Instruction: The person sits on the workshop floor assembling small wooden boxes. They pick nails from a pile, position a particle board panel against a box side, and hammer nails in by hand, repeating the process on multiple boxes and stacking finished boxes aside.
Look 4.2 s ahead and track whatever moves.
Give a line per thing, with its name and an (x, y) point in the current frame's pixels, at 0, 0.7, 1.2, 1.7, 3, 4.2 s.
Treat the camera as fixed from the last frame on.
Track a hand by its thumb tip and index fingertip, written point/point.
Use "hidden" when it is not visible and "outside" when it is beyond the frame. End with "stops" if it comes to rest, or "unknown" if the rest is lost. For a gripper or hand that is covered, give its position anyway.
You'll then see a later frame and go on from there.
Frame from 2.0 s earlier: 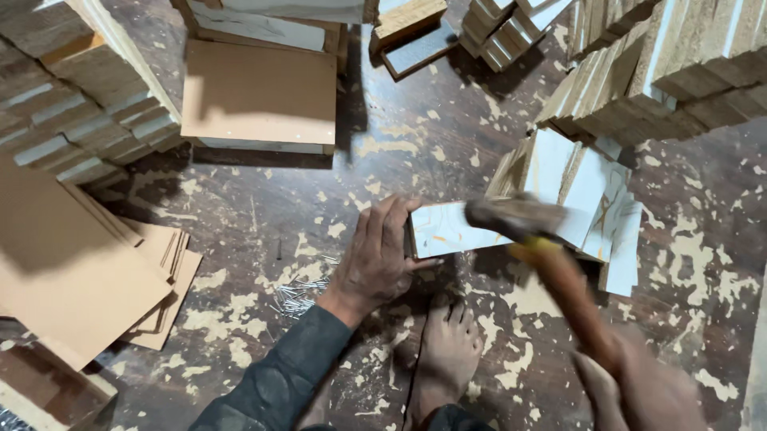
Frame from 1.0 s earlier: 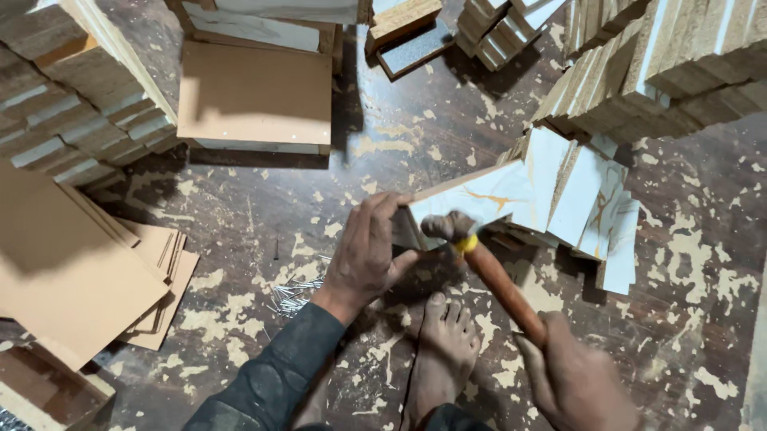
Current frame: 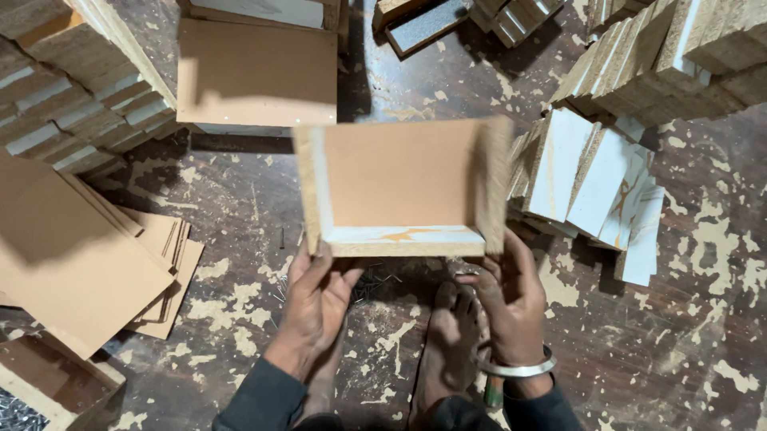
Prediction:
wooden-handled hammer: (494, 347) (494, 347) (494, 347) (494, 347) (701, 347) (743, 353)
small marble-laminate wooden box: (401, 189) (407, 191) (401, 211) stops
left hand: (330, 249)/(333, 225) (336, 288)/(327, 263) (324, 287)/(331, 266) (334, 296)/(339, 284) (455, 234)/(467, 226) (460, 237)/(470, 228)
right hand: (480, 279)/(505, 231) (441, 231)/(468, 187) (466, 260)/(505, 211) (510, 355)/(534, 333) (600, 420)/(602, 388) (615, 379)/(602, 364)

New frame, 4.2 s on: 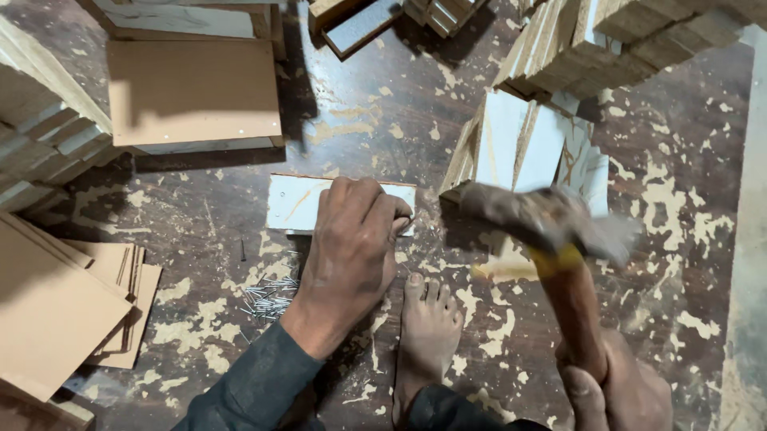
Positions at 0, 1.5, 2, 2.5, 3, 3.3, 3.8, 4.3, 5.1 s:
wooden-handled hammer: (569, 287) (508, 268) (620, 288) (491, 265) (500, 261) (493, 253) (498, 303) hidden hidden
small marble-laminate wooden box: (340, 206) (336, 219) (340, 218) (341, 216) (345, 212) (345, 212) (347, 212) (393, 237) (299, 45)
left hand: (391, 224)/(398, 215) (402, 242)/(376, 173) (400, 244)/(378, 172) (400, 245)/(380, 172) (398, 243)/(382, 171) (396, 242)/(382, 171) (405, 243)/(385, 173) (344, 247)/(305, 172) outside
right hand: (557, 339)/(548, 328) (560, 355)/(550, 347) (590, 354)/(576, 341) (532, 337)/(539, 309) (546, 337)/(552, 319) (529, 327)/(534, 316) (497, 344)/(495, 344) (442, 295)/(455, 253) (403, 34)/outside

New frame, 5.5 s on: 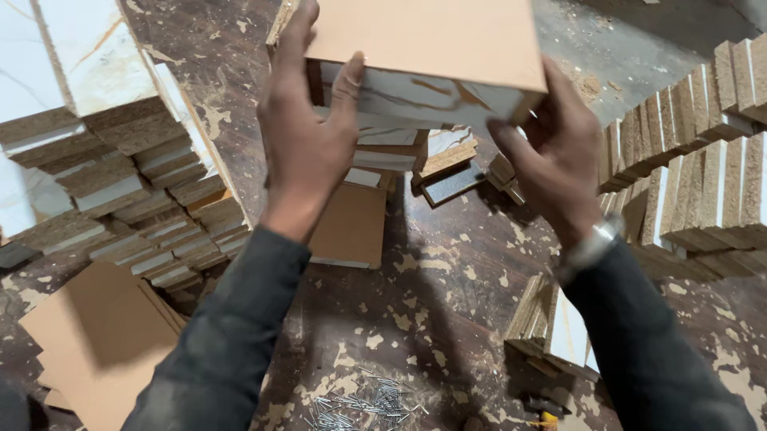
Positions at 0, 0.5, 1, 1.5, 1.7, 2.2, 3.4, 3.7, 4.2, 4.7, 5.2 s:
small marble-laminate wooden box: (422, 54) (356, 146) (356, 146) (356, 146) (356, 146) (356, 146) (356, 146) (356, 146) (356, 146) hidden hidden
thin tan board panel: (102, 341) (102, 341) (102, 341) (102, 341) (102, 341) (123, 341) (339, 295) (358, 280) stops
white marble-laminate particle board strip: (639, 340) (639, 340) (639, 340) (639, 340) (628, 346) hidden (400, 371) (401, 340) (400, 334) (365, 346) (361, 349)
left hand: (358, 75)/(306, 10) (349, 130)/(290, 76) (387, 334)/(384, 303) (375, 356)/(369, 331) (367, 360)/(359, 337) (182, 396)/(67, 416) (283, 327)/(281, 313) (317, 289)/(318, 281) (326, 332)/(316, 315) (333, 353)/(324, 338) (334, 352)/(326, 330)
right hand: (489, 118)/(522, 48) (455, 102)/(486, 75) (592, 325)/(615, 315) (581, 374)/(634, 356) (579, 373)/(629, 374) unknown

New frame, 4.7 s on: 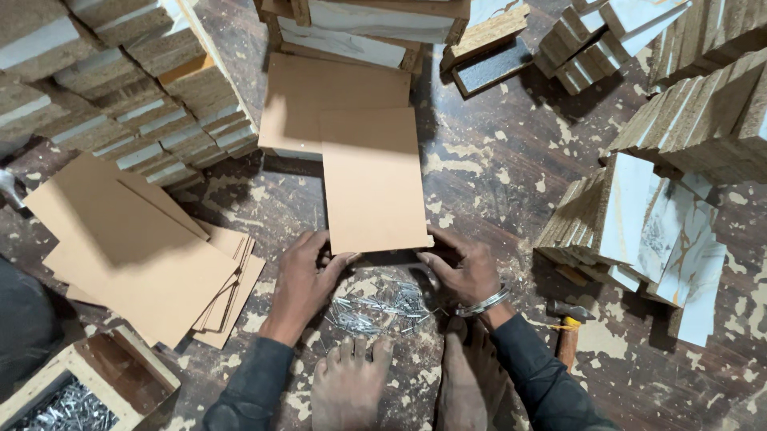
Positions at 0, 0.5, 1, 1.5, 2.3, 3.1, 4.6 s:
wooden-handled hammer: (567, 345) (567, 345) (567, 345) (567, 345) (567, 345) (567, 359) (478, 305)
left hand: (352, 257)/(341, 241) (353, 256)/(343, 233) (336, 258)/(332, 248) (324, 267)/(327, 261) (337, 278)/(328, 272) (401, 309)/(397, 304) (419, 251)/(423, 242)
right hand: (423, 257)/(427, 226) (424, 254)/(428, 222) (437, 251)/(435, 242) (443, 251)/(438, 247) (453, 269)/(460, 251) (543, 368)/(584, 353) (492, 356)/(489, 350)

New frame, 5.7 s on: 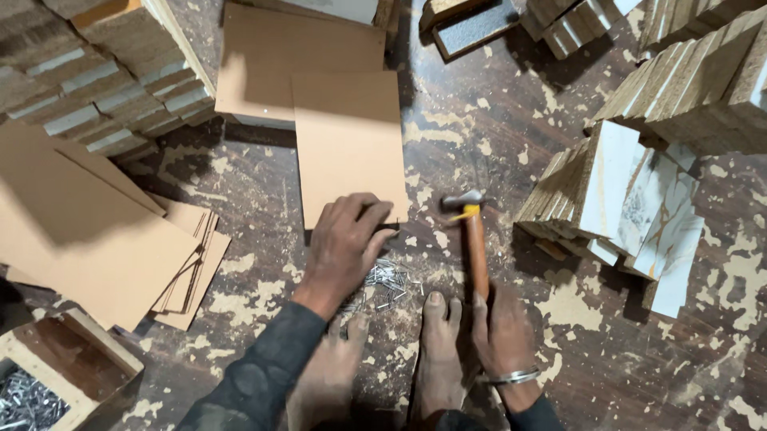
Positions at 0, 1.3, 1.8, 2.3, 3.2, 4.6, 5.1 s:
wooden-handled hammer: (476, 254) (477, 233) (477, 233) (477, 233) (477, 233) (450, 273) (477, 283)
left hand: (390, 234)/(384, 209) (296, 233)/(312, 214) (299, 239)/(318, 216) (299, 238)/(320, 217) (298, 242)/(317, 221) (297, 239)/(316, 220) (297, 244)/(313, 227)
right hand: (478, 297)/(488, 282) (409, 223)/(414, 222) (404, 236)/(418, 214) (410, 224)/(417, 220) (411, 224)/(420, 217) (467, 336)/(473, 333) (476, 334)/(479, 322)

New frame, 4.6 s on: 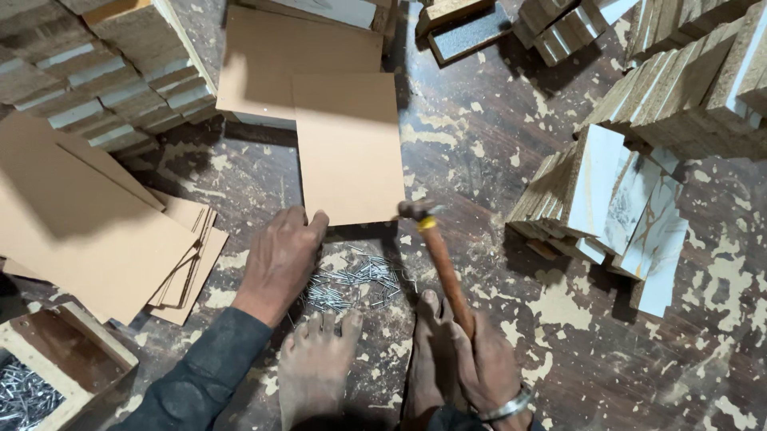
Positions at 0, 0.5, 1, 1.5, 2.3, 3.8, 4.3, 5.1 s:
wooden-handled hammer: (443, 269) (469, 279) (433, 273) (448, 258) (462, 290) (406, 260) (390, 261) (406, 257)
left hand: (294, 234)/(313, 216) (294, 238)/(310, 222) (296, 233)/(308, 225) (296, 232)/(315, 218) (363, 280)/(364, 271) (323, 228)/(325, 214) (318, 220)/(317, 208) (315, 227)/(304, 198)
right hand: (460, 331)/(465, 328) (468, 328)/(471, 318) (456, 326)/(457, 315) (457, 315)/(464, 308) (464, 346)/(465, 336) (429, 318)/(433, 302) (417, 313)/(425, 301) (429, 312)/(438, 304)

